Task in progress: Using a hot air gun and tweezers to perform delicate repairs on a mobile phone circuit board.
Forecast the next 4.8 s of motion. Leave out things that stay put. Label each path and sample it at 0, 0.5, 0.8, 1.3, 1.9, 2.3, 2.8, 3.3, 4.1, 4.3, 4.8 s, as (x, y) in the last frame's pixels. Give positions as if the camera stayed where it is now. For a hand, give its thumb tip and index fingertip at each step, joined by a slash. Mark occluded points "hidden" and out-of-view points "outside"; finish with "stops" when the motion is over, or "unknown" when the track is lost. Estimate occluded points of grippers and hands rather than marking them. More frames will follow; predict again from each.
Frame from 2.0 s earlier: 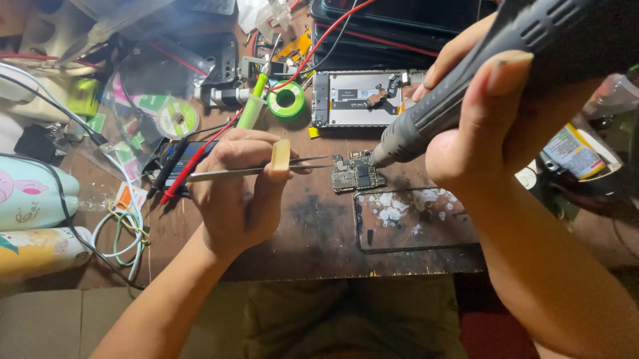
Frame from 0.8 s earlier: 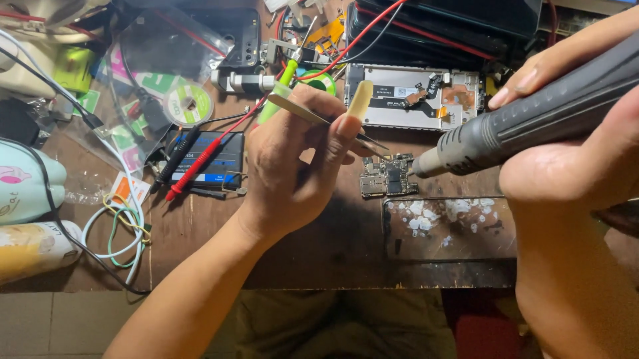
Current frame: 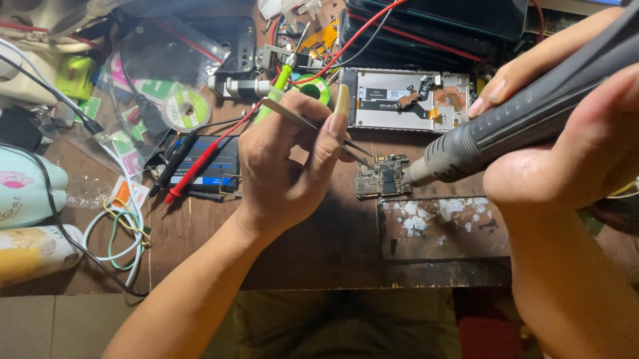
left hand: (337, 117)/(331, 132) (340, 119)/(336, 132) (342, 121)/(335, 137) (345, 124)/(337, 140) stops
right hand: (583, 74)/(510, 96) (575, 70)/(512, 99) (568, 70)/(514, 98) (553, 76)/(511, 107) (546, 70)/(511, 104) (539, 69)/(508, 106) (533, 75)/(508, 111) (553, 65)/(516, 120) (604, 75)/(515, 102) (609, 56)/(507, 107) (611, 70)/(514, 98)

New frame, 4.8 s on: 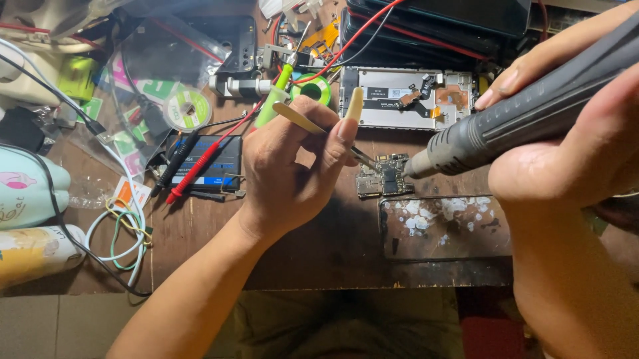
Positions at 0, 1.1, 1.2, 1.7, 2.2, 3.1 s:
grey hot air gun: (527, 116) (532, 111) (531, 114) (532, 113) (535, 112) (541, 109)
metal tweezers: (326, 136) (326, 134) (327, 135) (327, 135) (306, 131) (347, 125)
left hand: (347, 124)/(340, 140) (347, 122)/(339, 139) (348, 125)/(338, 139) (348, 124)/(341, 140) (319, 117)/(328, 133) (365, 153)/(327, 154)
right hand: (617, 66)/(517, 96) (614, 56)/(520, 100) (616, 53)/(519, 101) (624, 65)/(522, 114) (622, 57)/(522, 114) (634, 42)/(525, 115)

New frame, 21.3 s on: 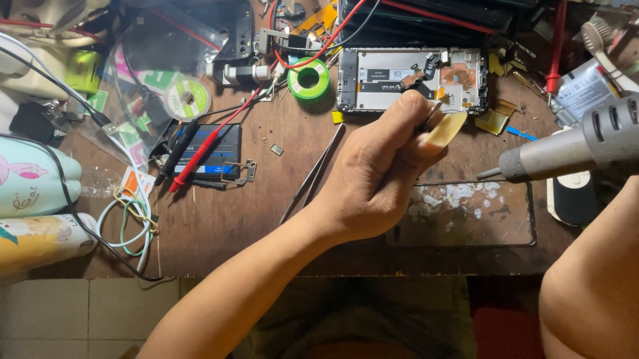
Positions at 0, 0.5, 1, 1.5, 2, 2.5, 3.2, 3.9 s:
grey hot air gun: hidden hidden hidden (514, 103) (538, 104) (557, 89) (580, 84) (546, 87)
flux syringe with green screwdriver plunger: (429, 118) (384, 127) (266, 96) (303, 125) (310, 121) (232, 107) (281, 86) (320, 112)
left hand: (436, 143)/(422, 146) (377, 114)/(381, 75) (213, 91)/(287, 61) (331, 128)/(309, 117) (323, 121)/(299, 129) (192, 87)/(243, 78) (203, 21)/(274, 37) (257, 49)/(307, 86)

